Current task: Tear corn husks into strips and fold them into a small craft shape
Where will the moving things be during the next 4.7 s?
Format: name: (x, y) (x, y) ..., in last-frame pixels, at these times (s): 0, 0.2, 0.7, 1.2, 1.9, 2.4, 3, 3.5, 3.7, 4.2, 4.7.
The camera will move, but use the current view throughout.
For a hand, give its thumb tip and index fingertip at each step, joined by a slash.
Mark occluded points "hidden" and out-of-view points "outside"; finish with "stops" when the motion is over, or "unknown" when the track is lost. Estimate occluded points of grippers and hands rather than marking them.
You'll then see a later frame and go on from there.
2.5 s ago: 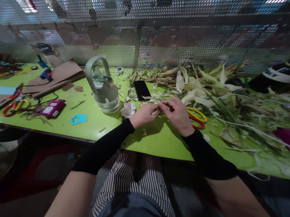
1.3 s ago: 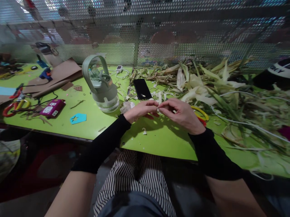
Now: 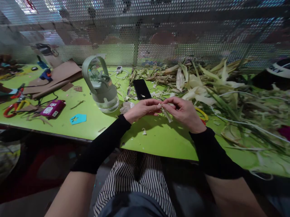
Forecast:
knotted pale corn husk strips: (162, 108) (162, 107) (161, 106) (159, 105) (159, 106) (159, 103) (161, 102) (160, 103) (161, 106) (165, 107) (167, 105)
left hand: (162, 106)/(163, 105) (162, 107)/(161, 105) (161, 107)/(160, 104) (159, 106)/(158, 101) (154, 109)/(158, 103) (156, 106)/(147, 109) (159, 101)/(159, 106) (162, 106)/(160, 108) (162, 106)/(162, 110) (167, 110)/(162, 113) (169, 109)/(162, 113)
right hand: (162, 105)/(163, 106) (162, 106)/(164, 107) (163, 104)/(162, 105) (158, 108)/(157, 105) (160, 107)/(161, 103) (163, 104)/(162, 103) (166, 99)/(169, 95) (161, 100)/(160, 105) (165, 98)/(161, 102) (163, 97)/(170, 101) (171, 93)/(171, 98)

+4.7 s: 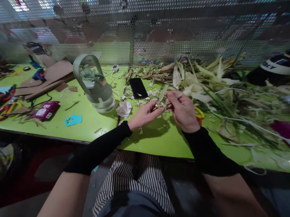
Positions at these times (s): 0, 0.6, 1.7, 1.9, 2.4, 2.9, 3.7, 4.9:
knotted pale corn husk strips: (163, 104) (158, 103) (155, 97) (155, 98) (153, 96) (159, 101) (161, 100) (158, 103)
left hand: (165, 108)/(159, 111) (160, 105)/(161, 105) (153, 95)/(157, 99) (154, 95)/(156, 99) (155, 97)/(155, 99) (157, 102)/(157, 100) (158, 98)/(159, 102) (158, 104)/(158, 105)
right hand: (167, 91)/(167, 96) (184, 89)/(170, 90) (160, 101)/(159, 109) (161, 102)/(162, 111) (157, 107)/(160, 112) (159, 96)/(163, 103) (163, 94)/(166, 100) (157, 96)/(161, 100)

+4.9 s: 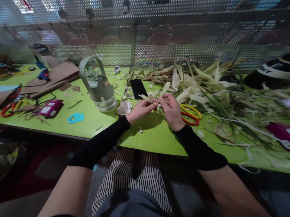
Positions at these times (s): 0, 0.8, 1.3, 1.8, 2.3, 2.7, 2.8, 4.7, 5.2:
knotted pale corn husk strips: (157, 103) (153, 99) (153, 100) (157, 105) (154, 108) (155, 110) (154, 109) (151, 119) (155, 113)
left hand: (157, 104)/(158, 105) (157, 101)/(153, 106) (157, 103)/(153, 107) (160, 106)/(155, 109) (157, 109)/(155, 111) (157, 110)/(154, 112) (157, 110)/(155, 111) (153, 115)/(150, 124) (157, 111)/(153, 116)
right hand: (157, 96)/(161, 100) (154, 97)/(155, 100) (154, 99)/(154, 101) (156, 99)/(156, 105) (156, 104)/(154, 108) stops

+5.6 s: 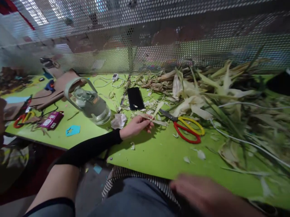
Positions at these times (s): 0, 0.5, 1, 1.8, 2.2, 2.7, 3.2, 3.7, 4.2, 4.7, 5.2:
knotted pale corn husk strips: (152, 119) (155, 121) (154, 118) (152, 121) (156, 121) (156, 125) (157, 124) (153, 122) (148, 116) (147, 116) (154, 121)
left hand: (153, 120)/(152, 119) (154, 121)/(152, 124) (152, 117)/(150, 118) (150, 124)/(149, 125) (152, 122)/(151, 122) (152, 127)/(154, 124) (155, 128)/(156, 125) (155, 122)/(153, 123) (149, 115)/(151, 116) (152, 117)/(151, 118) (155, 124)/(153, 121)

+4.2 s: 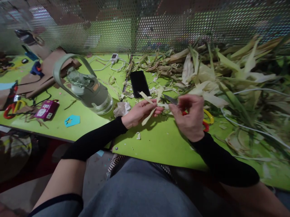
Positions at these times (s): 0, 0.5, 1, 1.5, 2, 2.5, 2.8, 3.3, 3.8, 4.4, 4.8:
knotted pale corn husk strips: (156, 105) (156, 105) (163, 110) (158, 107) (162, 113) (165, 110) (163, 111) (160, 114) (161, 112) stops
left hand: (157, 104)/(159, 105) (161, 106)/(161, 107) (165, 114)/(162, 111) (158, 107)/(156, 105) (164, 117)/(159, 117) (164, 109)/(158, 110) (165, 110)/(160, 113) (161, 119)/(161, 118) (161, 113)/(161, 116) (159, 115)/(159, 119) (159, 115)/(157, 118)
right hand: (167, 106)/(169, 98) (162, 109)/(158, 105) (164, 107)/(165, 109) (161, 115)/(158, 116) (162, 112)/(164, 111) (167, 110)/(171, 103) (165, 111)/(164, 112) (160, 116)/(157, 115) (161, 113)/(161, 108) (160, 113)/(160, 113) (160, 113)/(159, 113)

